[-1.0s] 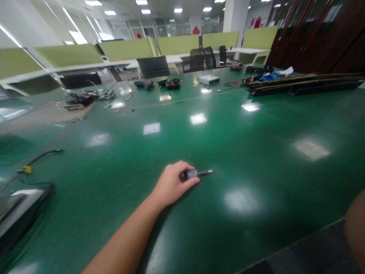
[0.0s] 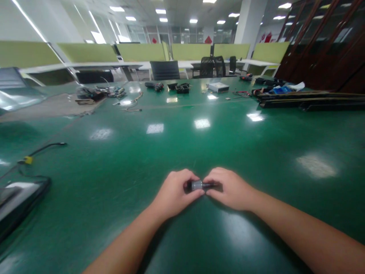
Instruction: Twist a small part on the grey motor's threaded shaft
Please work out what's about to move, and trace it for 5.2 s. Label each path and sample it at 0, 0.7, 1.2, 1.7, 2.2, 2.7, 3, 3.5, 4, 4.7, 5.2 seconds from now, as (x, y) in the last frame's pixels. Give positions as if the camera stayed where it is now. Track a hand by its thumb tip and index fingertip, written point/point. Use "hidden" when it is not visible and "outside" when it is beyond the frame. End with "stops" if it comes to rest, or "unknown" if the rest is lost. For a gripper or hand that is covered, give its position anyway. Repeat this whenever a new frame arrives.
small dark metal part: (208, 186) (208, 184) (210, 185) (213, 185) (219, 186) (225, 184) (225, 184) (217, 184) (214, 186) stops
right hand: (209, 192)/(204, 187) (207, 190)/(204, 187) (210, 190)/(207, 188) (213, 192)/(211, 188) (217, 192)/(216, 189) (227, 190)/(224, 187) (226, 190)/(224, 187) (215, 190)/(212, 186) (213, 191)/(210, 188) (213, 192)/(209, 189) (217, 193)/(212, 190)

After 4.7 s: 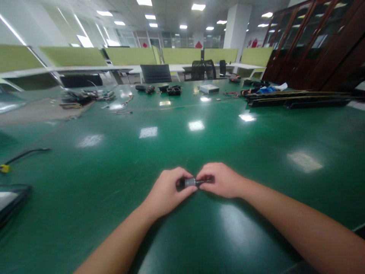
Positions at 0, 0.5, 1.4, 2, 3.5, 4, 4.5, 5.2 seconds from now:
small dark metal part: (201, 182) (203, 182) (210, 179) (213, 179) (202, 180) stops
right hand: (201, 187)/(197, 184) (204, 188)/(200, 185) (211, 184)/(208, 182) (215, 183)/(212, 180) (202, 184)/(197, 182) (203, 185)/(198, 182) (203, 185)/(198, 183) (204, 185)/(202, 183)

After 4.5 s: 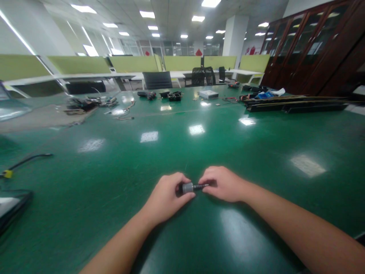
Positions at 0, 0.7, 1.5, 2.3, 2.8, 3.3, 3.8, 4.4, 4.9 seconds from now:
small dark metal part: (204, 186) (205, 185) (212, 184) (199, 187) (200, 188) (201, 188) (204, 188) (213, 184) (213, 184)
right hand: (204, 190)/(199, 188) (205, 190)/(203, 188) (213, 188)/(210, 186) (196, 192)/(195, 190) (198, 193)/(196, 190) (201, 193)/(196, 190) (204, 193)/(199, 190) (216, 188)/(213, 187) (215, 189)/(212, 187)

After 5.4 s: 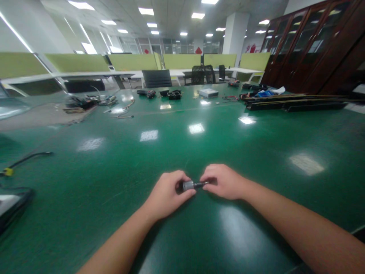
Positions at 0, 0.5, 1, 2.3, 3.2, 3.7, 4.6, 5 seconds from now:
small dark metal part: (205, 183) (203, 182) (202, 182) (206, 183) (214, 181) (201, 184) (202, 184) (205, 184)
right hand: (204, 187)/(200, 185) (203, 188)/(200, 183) (200, 187)/(198, 185) (205, 188)/(202, 185) (216, 183)/(212, 182) (201, 188)/(198, 185) stops

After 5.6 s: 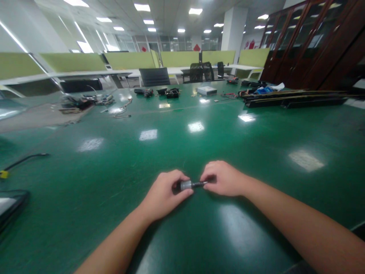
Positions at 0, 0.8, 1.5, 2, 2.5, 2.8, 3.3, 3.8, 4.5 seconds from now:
small dark metal part: (205, 183) (212, 179) (198, 182) (199, 183) (200, 183) (201, 183) (203, 183) (206, 183) (210, 180)
right hand: (205, 186)/(202, 185) (214, 182)/(210, 180) (197, 189)/(193, 184) (198, 188)/(194, 184) (200, 188)/(196, 186) (202, 188)/(197, 186) (204, 189)/(199, 186) (208, 187)/(204, 186) (211, 185)/(207, 183)

